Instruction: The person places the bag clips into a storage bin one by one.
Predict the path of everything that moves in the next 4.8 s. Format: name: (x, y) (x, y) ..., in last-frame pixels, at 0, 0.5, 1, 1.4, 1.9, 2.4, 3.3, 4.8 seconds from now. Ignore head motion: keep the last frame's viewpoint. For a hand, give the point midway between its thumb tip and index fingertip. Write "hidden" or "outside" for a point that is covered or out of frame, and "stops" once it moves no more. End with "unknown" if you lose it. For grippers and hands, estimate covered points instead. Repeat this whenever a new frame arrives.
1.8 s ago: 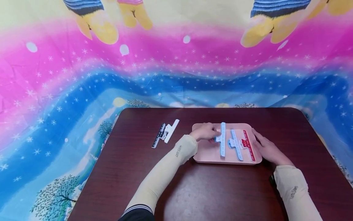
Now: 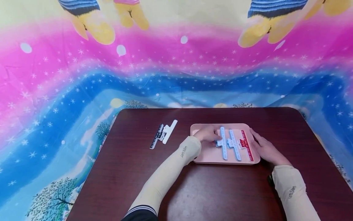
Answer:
gold and white bag clip: (169, 131) (169, 131) (169, 131) (169, 131) (169, 131) (169, 131) (170, 131) (173, 125)
left hand: (225, 134) (221, 141) (221, 141) (221, 141) (219, 135) (190, 122) (168, 125) (171, 121)

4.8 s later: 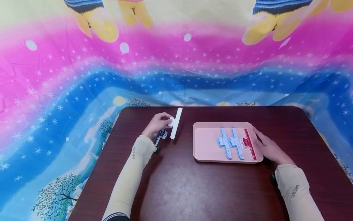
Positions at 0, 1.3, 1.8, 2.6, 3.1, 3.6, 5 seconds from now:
gold and white bag clip: (176, 123) (179, 122) (177, 122) (180, 122) (187, 125) (197, 130) (210, 136)
left hand: (174, 120) (176, 120) (175, 120) (180, 120) (186, 124) (196, 129) (209, 135)

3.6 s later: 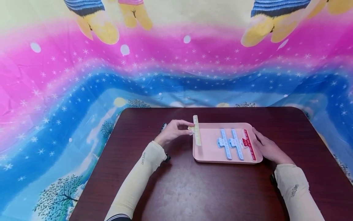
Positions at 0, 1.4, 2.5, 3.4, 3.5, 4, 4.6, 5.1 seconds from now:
gold and white bag clip: (196, 130) (209, 137) (211, 142) stops
left hand: (195, 130) (209, 136) (212, 140) (212, 143) (212, 143) (214, 142) (207, 132) (182, 130)

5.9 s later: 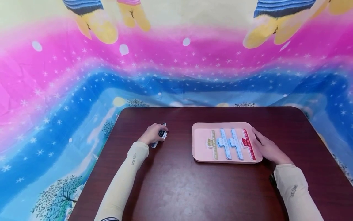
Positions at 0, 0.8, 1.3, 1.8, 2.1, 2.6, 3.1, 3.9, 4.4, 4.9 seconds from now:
black piano-pattern bag clip: (161, 134) (166, 132) (168, 127) (165, 127) (166, 127) (173, 127) (179, 131) (184, 134) (189, 135) (196, 137)
left hand: (168, 136) (170, 127) (167, 125) (164, 124) (165, 123) (170, 126) (176, 130) (182, 131) (186, 132) (194, 134)

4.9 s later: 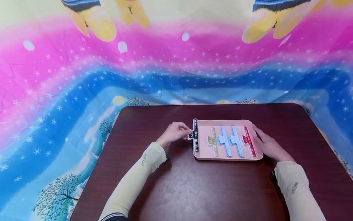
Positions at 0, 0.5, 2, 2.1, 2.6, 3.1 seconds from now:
black piano-pattern bag clip: (195, 135) (199, 137) (201, 141) stops
left hand: (193, 132) (197, 133) stops

